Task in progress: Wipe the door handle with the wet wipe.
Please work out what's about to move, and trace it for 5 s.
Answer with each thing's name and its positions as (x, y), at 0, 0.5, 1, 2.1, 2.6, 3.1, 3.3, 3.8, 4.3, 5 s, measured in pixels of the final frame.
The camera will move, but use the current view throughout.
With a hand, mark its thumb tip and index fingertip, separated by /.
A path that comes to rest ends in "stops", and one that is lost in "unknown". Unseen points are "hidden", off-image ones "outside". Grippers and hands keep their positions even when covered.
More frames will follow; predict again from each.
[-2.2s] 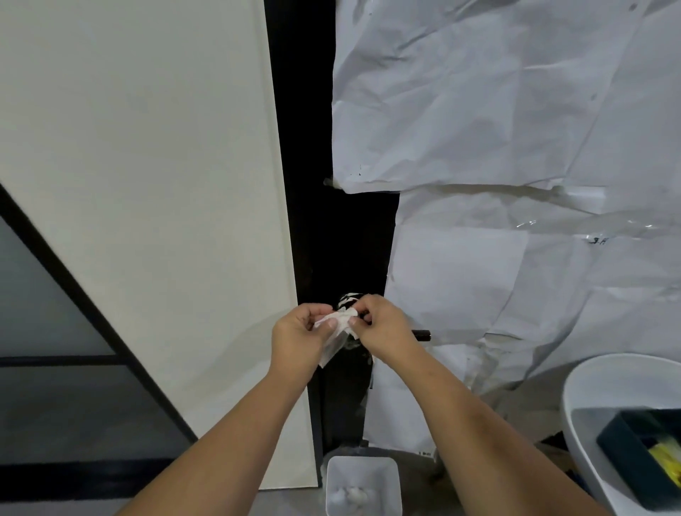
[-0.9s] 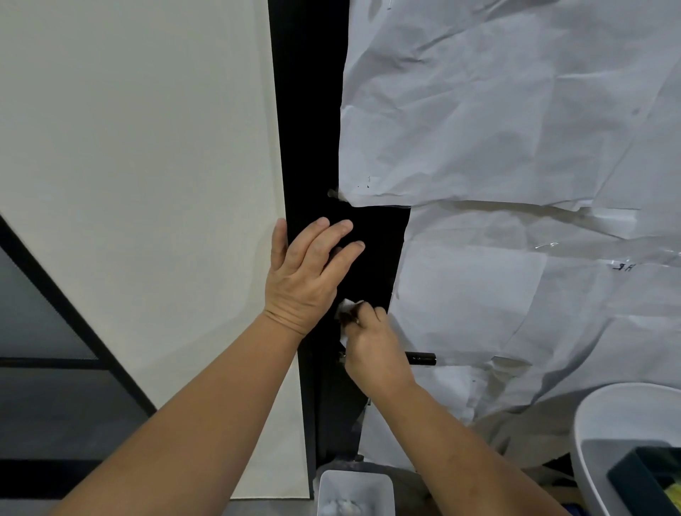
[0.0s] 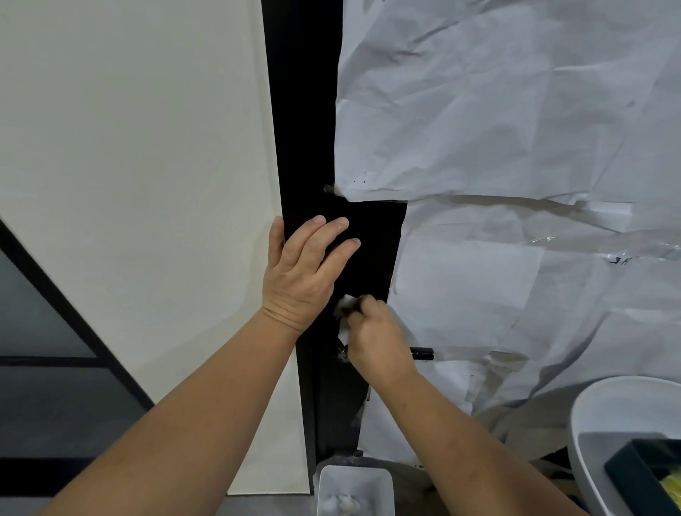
white wet wipe: (346, 310) (345, 307) (358, 317) (363, 327) (363, 327) (356, 315) (345, 308) (365, 321) (335, 313) (344, 308)
right hand: (357, 332)/(351, 325) (354, 336)/(343, 325) (371, 326)/(359, 318) (387, 333)/(374, 336) (381, 330)/(374, 335) (370, 330)/(358, 315) (357, 339)/(349, 327) (375, 341)/(367, 327) (346, 345)/(337, 336) (351, 343)/(344, 320)

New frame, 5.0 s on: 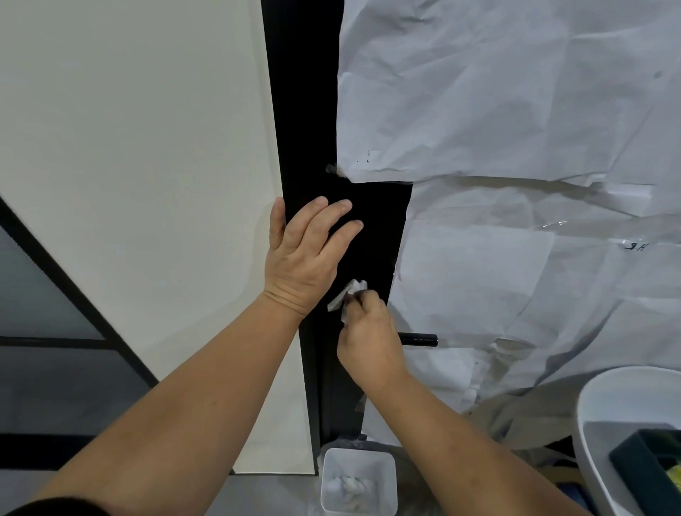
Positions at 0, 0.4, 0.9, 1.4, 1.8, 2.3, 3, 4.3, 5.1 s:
white wet wipe: (347, 294) (358, 304) (359, 304) (345, 297) (341, 293) (323, 306) hidden (373, 314) (374, 310)
right hand: (353, 328)/(348, 306) (370, 309)/(366, 302) (370, 316)/(365, 299) (352, 318)/(344, 295) (354, 296)/(345, 290) (335, 313)/(325, 308) (366, 320)/(353, 304) (361, 347)/(372, 313) (360, 337)/(376, 310)

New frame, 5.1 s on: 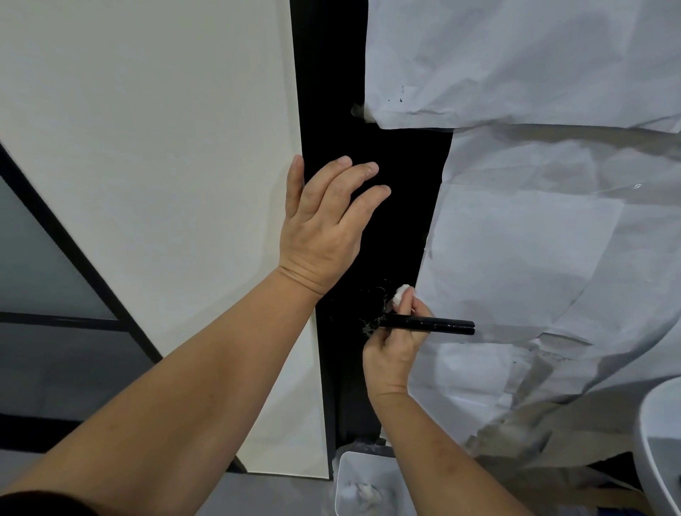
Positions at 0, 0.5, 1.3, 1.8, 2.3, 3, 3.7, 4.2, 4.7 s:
white wet wipe: (400, 295) (392, 304) (379, 314) (363, 311) (389, 319) (409, 269) (367, 268) hidden hidden
right hand: (384, 324)/(402, 295) (379, 343)/(394, 303) (373, 347)/(368, 313) (371, 350)/(361, 311) (384, 358)/(379, 319) (414, 290)/(415, 262) (371, 307)/(361, 305) (379, 310)/(376, 310) (379, 300)/(373, 298)

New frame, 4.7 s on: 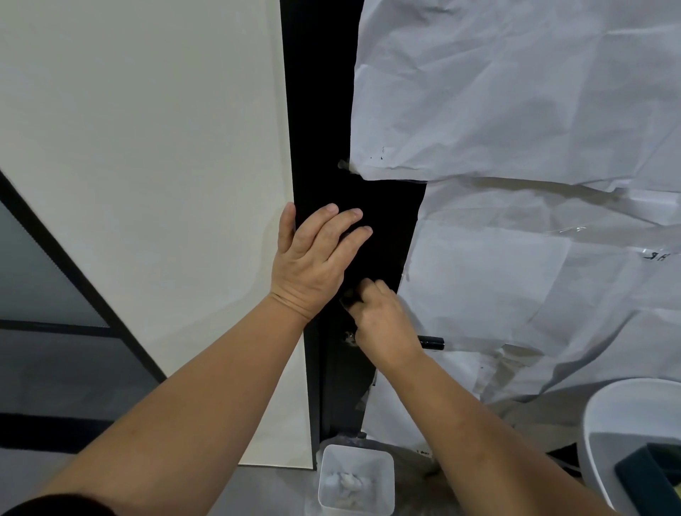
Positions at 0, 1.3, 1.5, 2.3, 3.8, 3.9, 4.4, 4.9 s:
white wet wipe: hidden (371, 324) (390, 298) (364, 316) (364, 322) (359, 337) (380, 323) (350, 327)
right hand: (361, 317)/(356, 315) (384, 327)/(370, 308) (407, 304)/(396, 286) (377, 313)/(360, 300) (358, 333)/(358, 313) (360, 347)/(357, 330) (380, 354)/(375, 327) (364, 361)/(353, 322)

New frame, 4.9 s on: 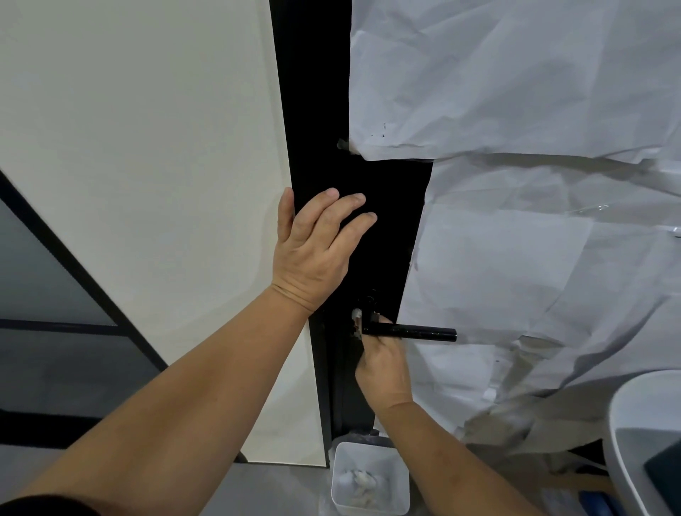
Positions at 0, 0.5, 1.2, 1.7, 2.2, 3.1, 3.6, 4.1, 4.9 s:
white wet wipe: (358, 320) (334, 337) (360, 309) (341, 304) (326, 307) (330, 309) (340, 304) (320, 323) (352, 304)
left hand: (344, 210)/(364, 209) (343, 210)/(365, 207) (331, 207)/(353, 187) (323, 220)/(325, 177) (320, 224)/(322, 182) (322, 225)/(325, 183) (321, 223)/(324, 182) (325, 222)/(328, 183) (325, 222)/(332, 184)
right hand: (374, 356)/(360, 315) (352, 362)/(330, 331) (379, 331)/(358, 305) (354, 315)/(344, 297) (327, 317)/(326, 297) (342, 314)/(329, 304) (361, 315)/(339, 297) (330, 321)/(327, 327) (361, 308)/(354, 304)

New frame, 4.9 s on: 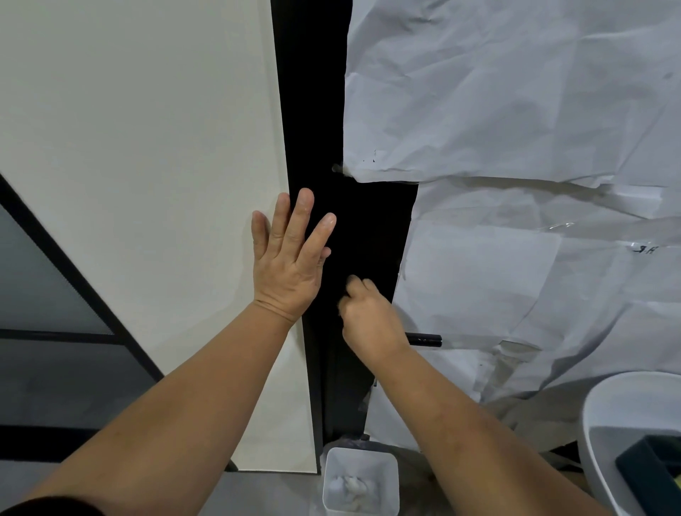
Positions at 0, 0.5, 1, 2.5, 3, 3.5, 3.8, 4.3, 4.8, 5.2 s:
white wet wipe: (344, 312) (362, 301) (358, 305) (368, 319) (367, 313) (359, 318) (355, 326) (362, 319) (357, 316) (349, 343)
left hand: (320, 237)/(327, 204) (320, 236)/(329, 204) (325, 236)/(328, 203) (320, 233)/(324, 203) (319, 231)/(325, 202) (320, 232)/(328, 204) (320, 232)/(328, 204) (324, 253)/(331, 240) (350, 311)/(355, 319) (346, 334)/(342, 343)
right hand: (353, 316)/(346, 312) (377, 321)/(357, 295) (372, 314)/(353, 301) (388, 323)/(364, 311) (385, 315)/(369, 304) (374, 317)/(358, 311) (385, 343)/(364, 336) (377, 321)/(359, 311) (368, 312)/(358, 308) (388, 329)/(380, 335)

